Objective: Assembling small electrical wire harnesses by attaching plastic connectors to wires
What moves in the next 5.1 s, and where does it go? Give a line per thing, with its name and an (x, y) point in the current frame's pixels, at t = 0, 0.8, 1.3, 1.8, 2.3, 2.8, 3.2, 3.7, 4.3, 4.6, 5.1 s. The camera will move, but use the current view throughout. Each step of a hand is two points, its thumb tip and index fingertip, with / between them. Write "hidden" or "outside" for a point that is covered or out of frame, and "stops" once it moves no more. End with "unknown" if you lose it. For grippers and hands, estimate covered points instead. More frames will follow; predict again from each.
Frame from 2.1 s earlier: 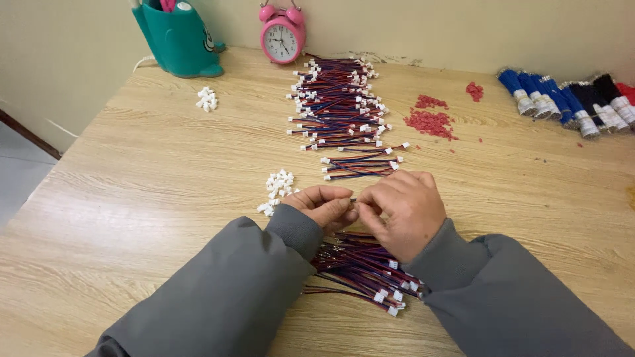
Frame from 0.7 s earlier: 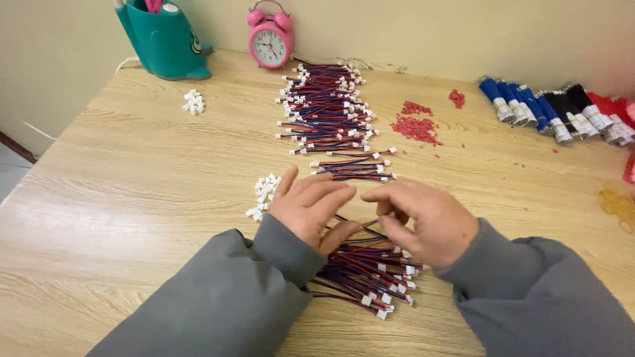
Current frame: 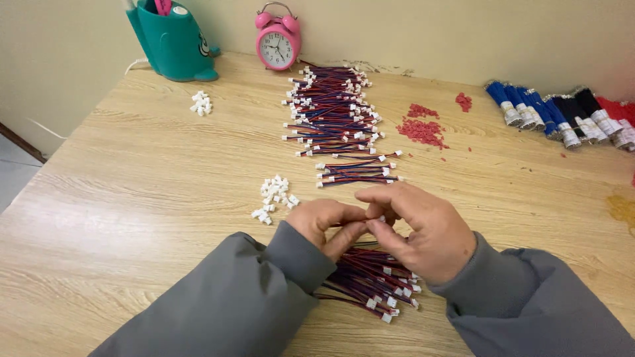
red and blue wire harness: (370, 220) (371, 206) (363, 204) (357, 208) (353, 208) (348, 204) (346, 210) (349, 210) (349, 213) stops
left hand: (367, 225)/(371, 219) (335, 210)/(340, 210) (340, 203)/(342, 198) (344, 207)/(345, 210) (341, 204)/(342, 207) (267, 175)/(270, 165) (298, 205)/(292, 199) (327, 204)/(327, 199) (332, 207)/(337, 207) (330, 206)/(340, 209) (334, 211)/(344, 211)
right hand: (376, 218)/(359, 192) (398, 193)/(387, 175) (372, 204)/(372, 212) (365, 206)/(362, 207) (359, 210)/(356, 208) (356, 207)/(355, 211) (356, 212)/(353, 215) (358, 211)/(356, 214) (357, 215)/(359, 217) (354, 217)/(358, 221) (351, 219)/(359, 222)

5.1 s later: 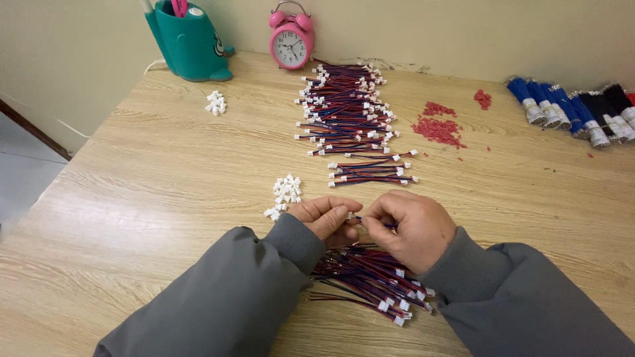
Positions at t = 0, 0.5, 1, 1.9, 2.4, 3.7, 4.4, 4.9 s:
left hand: (346, 211)/(357, 211) (344, 212)/(348, 207) (346, 215)/(352, 211) (348, 216)/(354, 211) (350, 215)/(355, 208) (344, 209)/(350, 204) stops
right hand: (364, 220)/(372, 223) (366, 218)/(374, 222) (367, 217)/(372, 223) (365, 217)/(371, 226) (366, 219)/(367, 222) (355, 225)/(351, 222) (365, 210)/(366, 212) (365, 207)/(370, 215)

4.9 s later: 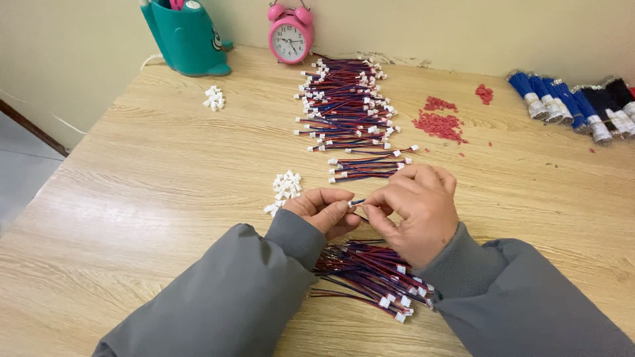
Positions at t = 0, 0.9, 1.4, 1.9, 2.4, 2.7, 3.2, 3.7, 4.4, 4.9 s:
red and blue wire harness: (361, 201) (364, 184) stops
red and blue wire harness: hidden hidden hidden (376, 225) (372, 202) (369, 191) (359, 205) (366, 212) (364, 202) (361, 200)
small white plastic connector: (350, 203) (332, 182) stops
left hand: (345, 204)/(351, 198) (331, 187)/(323, 164) (343, 198)/(345, 178) (372, 228)/(367, 213) (356, 207)/(362, 206) (346, 197)/(349, 183) (361, 210)/(361, 184) (358, 213)/(363, 210) (342, 202)/(348, 203) (347, 201)/(351, 199)
right hand: (366, 202)/(371, 210) (392, 231)/(401, 228) (403, 236)/(414, 234) (386, 223)/(389, 222) (393, 199)/(385, 193) (399, 186)/(396, 184) (380, 209)/(372, 191) (374, 218)/(367, 200) (386, 195)/(381, 179) (374, 199)/(372, 202)

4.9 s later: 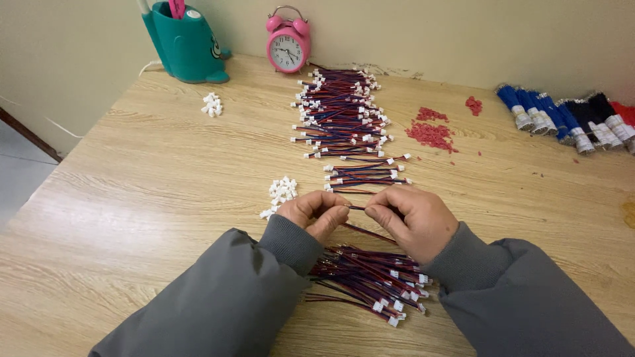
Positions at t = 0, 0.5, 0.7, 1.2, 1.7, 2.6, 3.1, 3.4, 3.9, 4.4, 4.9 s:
left hand: (344, 208)/(348, 206) (344, 206)/(348, 211) (339, 201)/(343, 204) (284, 168)/(284, 157) (300, 187)/(291, 180) (335, 200)/(341, 199) (340, 207)/(350, 203) (340, 207)/(346, 206) (336, 202)/(346, 202) (338, 205)/(348, 204) (342, 209)/(349, 207)
right hand: (370, 206)/(368, 210) (369, 205)/(365, 202) (367, 206)/(360, 201) (369, 208)/(368, 210) (366, 208)/(364, 212) (365, 214)/(366, 218) (366, 215)/(365, 217) (363, 217)/(365, 219) (364, 217)/(362, 220) (364, 217)/(363, 221) (365, 223)/(369, 226)

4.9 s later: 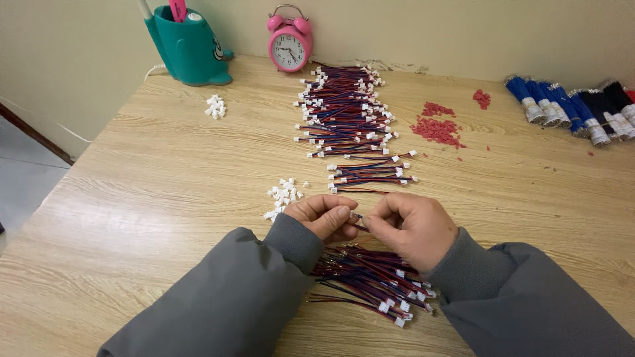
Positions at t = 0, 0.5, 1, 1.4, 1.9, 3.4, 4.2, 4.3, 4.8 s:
small white plastic connector: (352, 214) (352, 213) (355, 217) (356, 217) (358, 218) (369, 238) stops
left hand: (345, 208)/(353, 206) (346, 208)/(353, 207) (348, 209)/(354, 208) (350, 211)/(356, 210) (352, 213)/(359, 211) (352, 213)/(354, 216) (353, 211)/(355, 214) (352, 211)/(355, 214) (352, 222)/(353, 211)

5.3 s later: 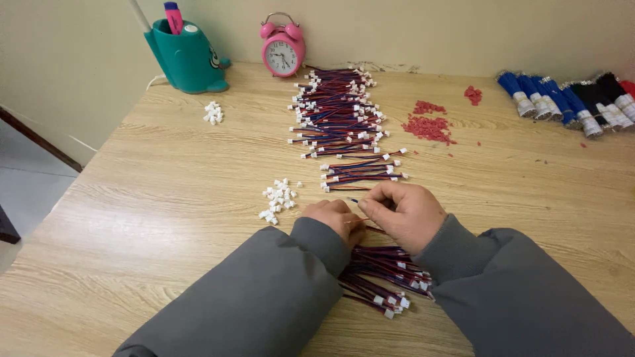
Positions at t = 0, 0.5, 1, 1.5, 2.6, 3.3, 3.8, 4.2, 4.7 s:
red and blue wire harness: (356, 201) (356, 203) (354, 206) (355, 206) (351, 213) (352, 215) stops
small white plastic connector: hidden hidden hidden hidden (333, 209) (337, 211) (341, 216) (344, 219) hidden
left hand: (361, 231)/(357, 224) (338, 216)/(341, 211) (337, 238)/(334, 232) (327, 231)/(324, 227) (336, 211)/(345, 203) (339, 217)/(347, 210) (341, 219)/(348, 211) stops
right hand: (365, 206)/(365, 209) (365, 212)/(364, 214) (366, 212)/(364, 215) (364, 213)/(363, 214) (362, 218)/(361, 221) (361, 217)/(360, 222) (359, 219)/(364, 225) (356, 219)/(362, 227) (354, 217)/(356, 223)

